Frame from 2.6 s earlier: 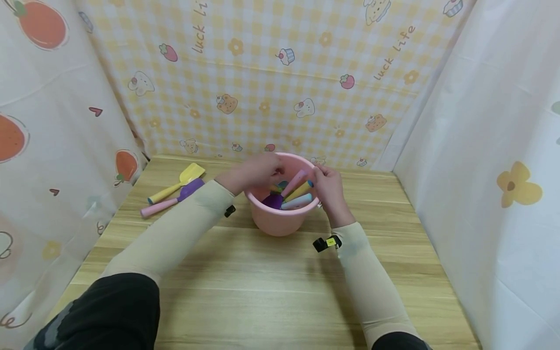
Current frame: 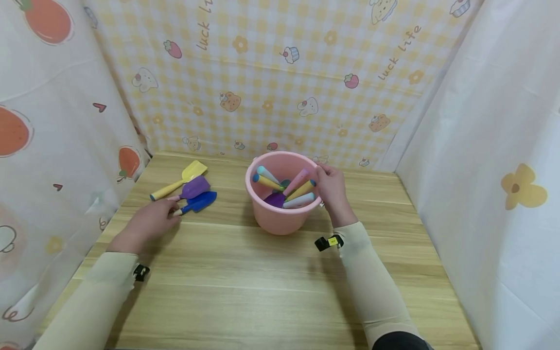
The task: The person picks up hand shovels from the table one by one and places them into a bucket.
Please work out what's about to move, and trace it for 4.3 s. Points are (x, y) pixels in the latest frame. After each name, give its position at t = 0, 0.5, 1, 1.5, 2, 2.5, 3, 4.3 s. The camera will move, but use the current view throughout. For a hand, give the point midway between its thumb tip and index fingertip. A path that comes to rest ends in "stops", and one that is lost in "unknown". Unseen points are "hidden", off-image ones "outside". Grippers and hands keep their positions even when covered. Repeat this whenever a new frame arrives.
blue shovel with wooden handle: (186, 208) (187, 208) (186, 210) (189, 211) (193, 206) (196, 202) (194, 194) (213, 172)
left hand: (175, 215) (175, 214) (179, 214) (182, 215) (184, 210) (186, 208) (185, 198) (196, 174)

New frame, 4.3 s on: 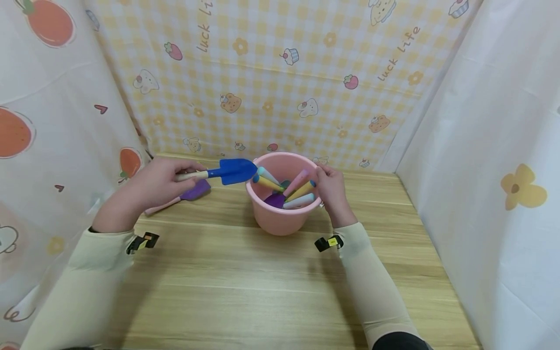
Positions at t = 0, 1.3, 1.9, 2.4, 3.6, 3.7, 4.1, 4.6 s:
blue shovel with wooden handle: (213, 173) (249, 177) (254, 183) (256, 185) (274, 192) (276, 193) (282, 202) (290, 206)
left hand: (196, 175) (237, 171) (248, 173) (258, 175) (280, 189) (283, 190) (290, 199) (299, 206)

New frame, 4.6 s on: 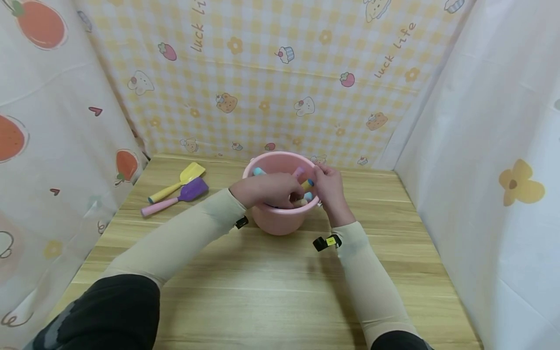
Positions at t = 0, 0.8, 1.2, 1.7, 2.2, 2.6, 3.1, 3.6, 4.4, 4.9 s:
left hand: (296, 206) (296, 205) (294, 201) (273, 179) (232, 166) (202, 170) (176, 191) (170, 196) (171, 204) (170, 205)

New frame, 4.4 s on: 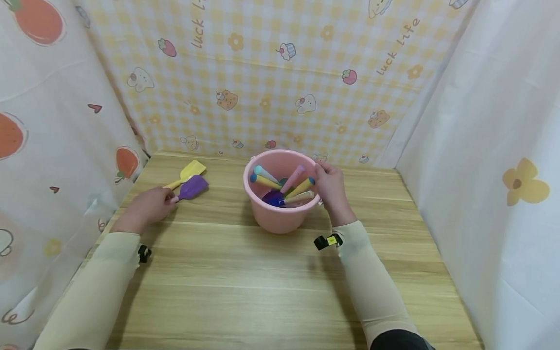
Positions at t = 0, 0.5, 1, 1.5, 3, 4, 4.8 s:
purple shovel with pink handle: (178, 198) (177, 199) (178, 200) (181, 198) (210, 170) (242, 180) (252, 182)
left hand: (171, 202) (170, 203) (172, 202) (176, 201) (194, 175) (223, 179) (244, 170)

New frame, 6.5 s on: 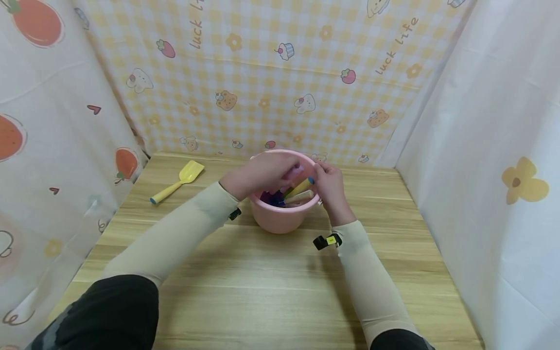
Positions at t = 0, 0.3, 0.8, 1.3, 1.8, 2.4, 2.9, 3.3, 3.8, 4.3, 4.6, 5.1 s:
left hand: (291, 177) (289, 179) (291, 188) (292, 186) (290, 187) (283, 180) (242, 158) (189, 166) (173, 176) (170, 185) stops

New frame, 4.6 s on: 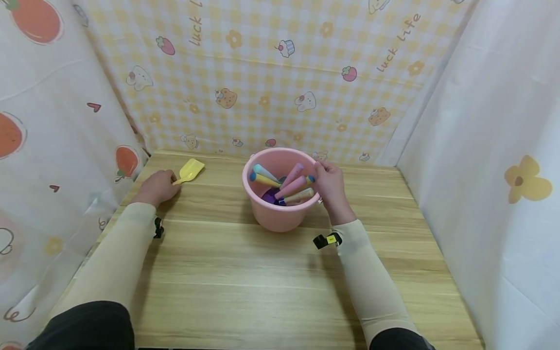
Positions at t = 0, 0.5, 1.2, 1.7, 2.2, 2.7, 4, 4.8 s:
yellow shovel with blue-tipped handle: (179, 181) (176, 179) (179, 176) (188, 167) (198, 160) (213, 161) (241, 185) (246, 182)
left hand: (170, 184) (167, 182) (173, 180) (181, 170) (189, 163) (202, 165) (225, 185) (232, 175)

